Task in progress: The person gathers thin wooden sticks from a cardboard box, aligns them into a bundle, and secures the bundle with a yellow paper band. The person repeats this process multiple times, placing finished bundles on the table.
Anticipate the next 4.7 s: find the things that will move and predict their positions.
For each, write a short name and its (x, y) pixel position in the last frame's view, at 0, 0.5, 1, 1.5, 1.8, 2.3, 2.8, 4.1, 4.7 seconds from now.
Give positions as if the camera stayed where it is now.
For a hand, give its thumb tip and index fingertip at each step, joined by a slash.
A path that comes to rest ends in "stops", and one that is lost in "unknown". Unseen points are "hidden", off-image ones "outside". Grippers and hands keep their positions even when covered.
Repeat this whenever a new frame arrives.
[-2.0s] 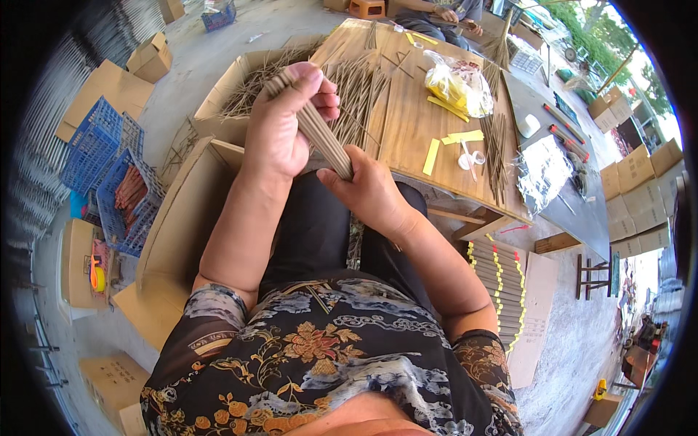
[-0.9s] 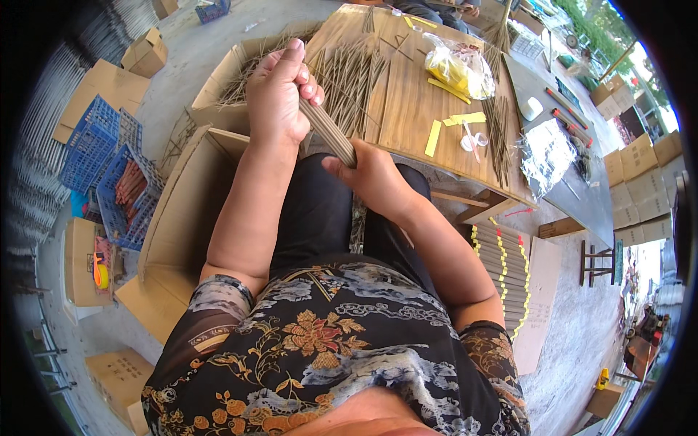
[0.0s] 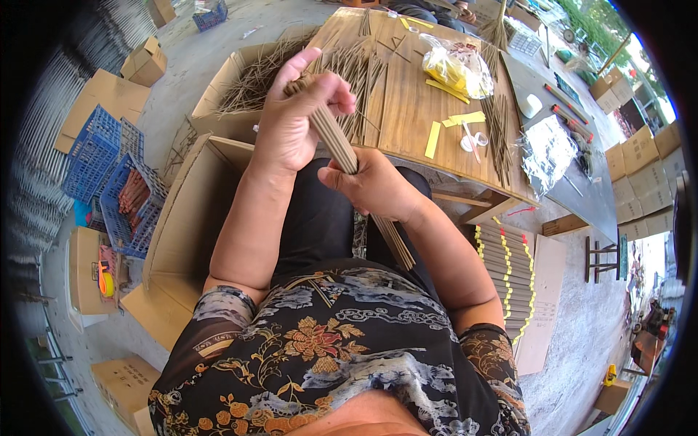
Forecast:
bundle of thin wooden sticks: (348, 162) (345, 164) (343, 152) (348, 162) (348, 159) (341, 153) (344, 156) (334, 149) (332, 113)
left hand: (321, 69)/(321, 57) (311, 60)/(321, 66) (299, 58)/(306, 69) (304, 57)/(321, 67) (310, 65)/(318, 62) (306, 60)/(304, 76) (311, 61)/(314, 71) (290, 59)/(326, 50) (356, 110)/(356, 98)
right hand: (322, 173)/(337, 181) (323, 176)/(337, 179) (330, 164)/(346, 162) (326, 171)/(337, 174) (331, 166)/(342, 168) (336, 165)/(349, 163) (329, 167)/(345, 152) (326, 160)/(331, 150) (335, 146)/(343, 130)

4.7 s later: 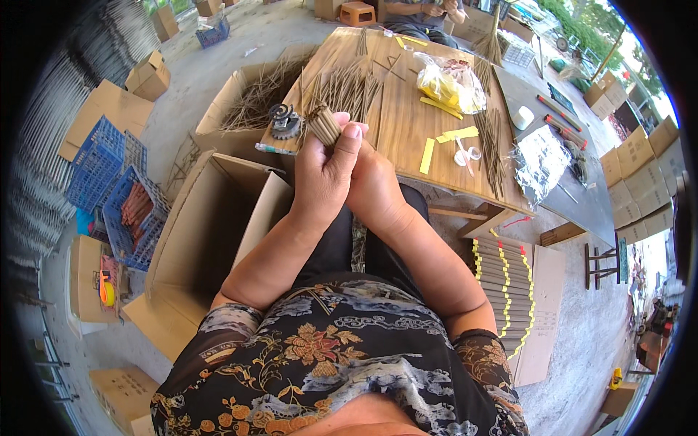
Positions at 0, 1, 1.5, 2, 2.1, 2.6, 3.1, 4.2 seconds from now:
bundle of thin wooden sticks: (329, 133) (329, 121) (339, 152) (300, 254) (303, 254) (303, 256) (315, 250) (308, 225)
yellow paper strip: (428, 155) (428, 155) (428, 155) (428, 155) (428, 155) (428, 155) (428, 155) (392, 190)
left hand: (351, 129)/(350, 118) (355, 110)/(362, 114) (356, 159)/(344, 138) (352, 223)/(358, 217) (344, 211)/(355, 217) (332, 199)/(345, 226) (339, 202)/(352, 229) (334, 183)/(339, 205)
right hand: (333, 164)/(339, 148) (320, 167)/(332, 126) (347, 160)/(368, 126) (346, 190)/(344, 190) (347, 191)/(342, 193) (348, 200)/(335, 200) (352, 212)/(343, 207) (406, 175)/(400, 171)

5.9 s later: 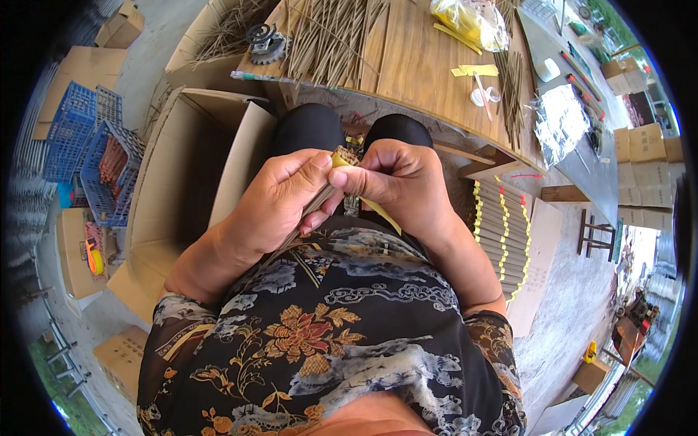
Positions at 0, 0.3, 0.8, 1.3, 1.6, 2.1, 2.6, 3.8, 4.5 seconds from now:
bundle of thin wooden sticks: (305, 216) (316, 195) (341, 186) (353, 219) (353, 226) (346, 228) (327, 228) (333, 183) (318, 228)
yellow paper strip: (360, 194) (351, 158) (344, 162) (353, 173) (358, 176) (360, 176) (375, 211) (362, 175) (365, 208)
left hand: (323, 152)/(343, 182) (319, 148)/(345, 164) (338, 170)/(353, 149) (364, 191)/(361, 133) (369, 195)/(362, 139) (364, 195)/(364, 148) (348, 175)/(369, 150) (334, 161)/(339, 130) (322, 183)/(345, 176)
right hand: (340, 175)/(363, 191) (338, 164)/(375, 152) (348, 181)/(352, 187) (372, 210)/(361, 195) (375, 216)/(369, 198) (376, 208)/(366, 194) (384, 213)/(367, 197) (353, 198)/(368, 172) (358, 215)/(367, 206)

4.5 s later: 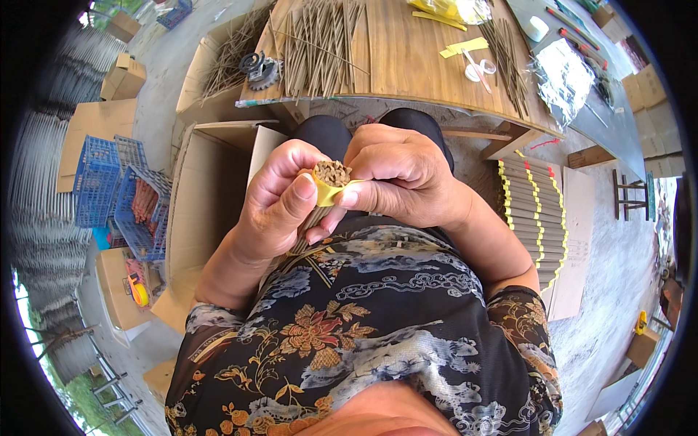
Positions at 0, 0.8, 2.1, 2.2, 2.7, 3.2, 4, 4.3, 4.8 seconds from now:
bundle of thin wooden sticks: (310, 222) (321, 223) (362, 122) (359, 126) (350, 133) (346, 127) (329, 83) (314, 106) (299, 125)
yellow paper strip: (327, 192) (342, 190) (383, 88) (383, 90) (380, 99) (373, 91) (313, 7) (298, 23) (267, 34)
flat white glue spatula: hidden hidden (476, 58) (480, 68) (478, 79) (481, 80) (420, 38) (370, 62) (329, 64)
left hand: (301, 180)/(328, 172) (326, 173)/(359, 156) (382, 75)/(381, 79) (382, 78)/(381, 79) (379, 91)/(376, 89) (371, 81)/(371, 82) (276, 5)/(330, 8) (257, 19)/(315, 15) (242, 36)/(293, 22)
right hand: (344, 204)/(357, 196) (353, 210)/(345, 157) (494, 79)/(492, 77) (502, 81)/(500, 76) (497, 79)/(495, 84) (497, 78)/(501, 83) (477, 49)/(462, 51) (428, 60)/(408, 57) (369, 101)/(366, 60)

